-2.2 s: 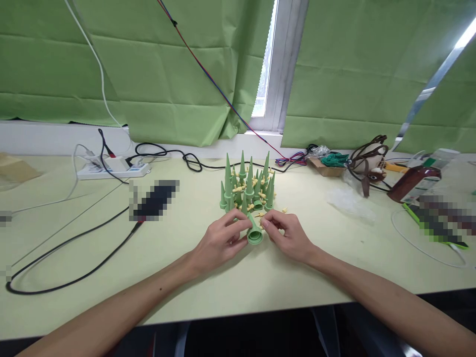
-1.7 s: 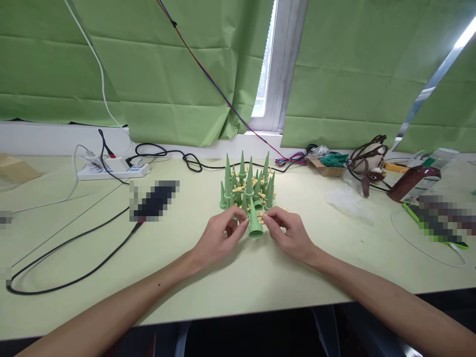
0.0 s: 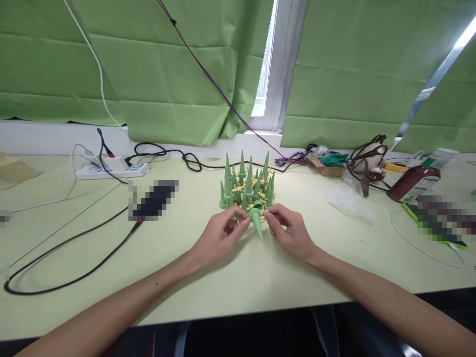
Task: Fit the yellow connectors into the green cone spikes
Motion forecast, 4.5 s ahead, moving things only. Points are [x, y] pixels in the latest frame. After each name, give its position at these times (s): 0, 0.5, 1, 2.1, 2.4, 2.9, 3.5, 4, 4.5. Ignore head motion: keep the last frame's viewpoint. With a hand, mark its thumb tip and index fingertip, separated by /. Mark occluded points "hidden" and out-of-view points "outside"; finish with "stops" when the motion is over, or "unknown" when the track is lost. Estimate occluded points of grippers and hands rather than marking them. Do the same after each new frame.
green cone spike: [257, 221] [257, 234] [253, 227] [254, 227] [253, 229] [251, 225] [253, 225] [257, 233] [256, 232]
left hand: [251, 221]/[247, 225] [255, 223]/[251, 236] [255, 231]/[253, 222] [251, 216]/[248, 239] [254, 221]/[248, 239] [255, 231]/[246, 236] [251, 231]/[254, 221] [254, 221]/[243, 244] [258, 231]/[249, 235]
right hand: [267, 215]/[266, 222] [264, 219]/[260, 225] [263, 220]/[262, 229] [265, 219]/[263, 227] [263, 222]/[263, 230] [261, 222]/[264, 232] [260, 216]/[262, 227] [263, 219]/[261, 225] [263, 221]/[263, 229]

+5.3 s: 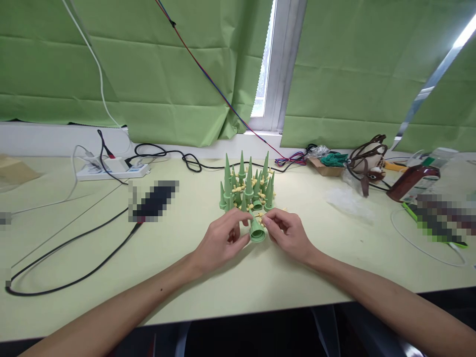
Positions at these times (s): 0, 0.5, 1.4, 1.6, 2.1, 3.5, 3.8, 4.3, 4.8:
left hand: [249, 232]/[254, 223] [253, 217]/[251, 230] [252, 232]/[253, 230] [248, 234]/[261, 229] [250, 231]/[254, 221] [256, 234]/[255, 227] [245, 234]/[261, 227] [246, 229]/[251, 220] [256, 223]/[252, 234]

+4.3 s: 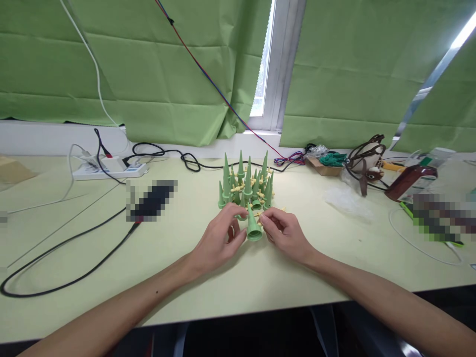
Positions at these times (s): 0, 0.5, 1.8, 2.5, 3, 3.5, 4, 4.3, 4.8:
green cone spike: [254, 226] [250, 224] [248, 218] [246, 220] [246, 224] [246, 224] [248, 222] [248, 221] [245, 244]
yellow T-shaped connector: [260, 220] [256, 222] [254, 224] [252, 226] [252, 227] [252, 227] [251, 232] [251, 231] [254, 247]
left hand: [245, 229]/[249, 220] [255, 223]/[251, 234] [251, 223]/[250, 219] [251, 221]/[249, 225] [251, 221]/[249, 228] [252, 222]/[249, 229] [251, 218]/[246, 236] [253, 220]/[247, 232] [254, 233]/[249, 224]
right hand: [261, 218]/[263, 228] [259, 223]/[260, 232] [253, 218]/[257, 228] [251, 225]/[258, 231] [250, 229]/[258, 234] [252, 230]/[257, 235] [244, 242]/[257, 241] [246, 240]/[256, 240] [261, 214]/[270, 230]

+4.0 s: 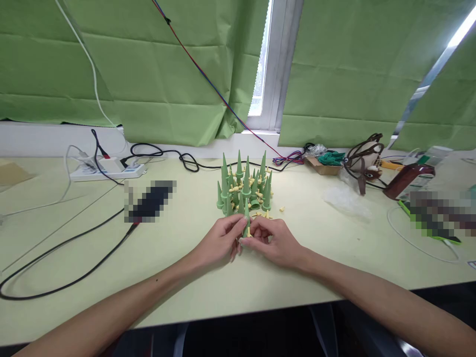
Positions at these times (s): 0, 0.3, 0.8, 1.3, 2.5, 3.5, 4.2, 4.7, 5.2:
green cone spike: [246, 222] [246, 221] [243, 244] [238, 247] [238, 247] [238, 247] [238, 247] [238, 247] [238, 241]
yellow T-shaped connector: [248, 232] [249, 232] [252, 247] [246, 242] stops
left hand: [249, 219]/[244, 236] [251, 220]/[245, 233] [252, 233]/[247, 224] [243, 230]/[240, 230] [243, 223]/[240, 229] [249, 227]/[247, 224] [246, 227]/[248, 232] [248, 230]/[247, 233] [256, 243]/[245, 241]
right hand: [242, 242]/[255, 241] [244, 240]/[254, 240] [259, 214]/[268, 230] [261, 209]/[268, 226] [260, 217]/[259, 220] [253, 224]/[253, 227] [254, 227]/[252, 227] [257, 221]/[255, 222] [259, 217]/[258, 220]

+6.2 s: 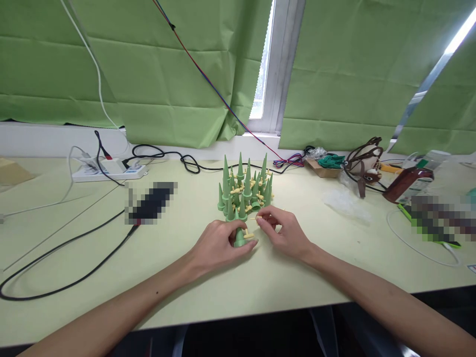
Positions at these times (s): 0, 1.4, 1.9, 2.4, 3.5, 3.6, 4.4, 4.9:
green cone spike: [239, 235] [240, 225] stops
yellow T-shaped connector: [249, 236] [250, 225] stops
small yellow connector cap: [259, 218] [256, 223] stops
left hand: [254, 240]/[246, 236] [250, 235]/[248, 217] [250, 237]/[250, 218] stops
right hand: [259, 220]/[258, 221] [257, 225]/[253, 224] [256, 228]/[251, 225] [256, 225]/[257, 234] [255, 227]/[256, 234] [255, 227]/[256, 233] [254, 231]/[252, 227] [253, 229]/[252, 231]

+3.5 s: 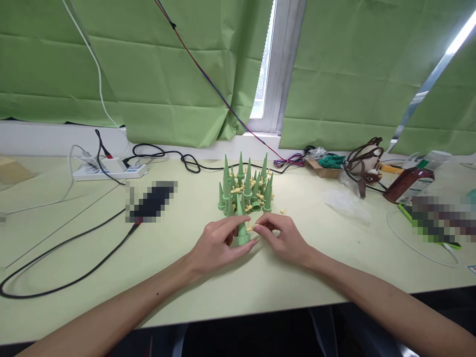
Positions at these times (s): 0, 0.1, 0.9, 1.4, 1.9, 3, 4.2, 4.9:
right hand: [255, 226]/[257, 234] [255, 227]/[256, 233] [254, 231]/[253, 226] [253, 228]/[253, 231] [255, 228]/[256, 234] [256, 227]/[260, 238] [253, 231]/[252, 225] [256, 228]/[259, 237]

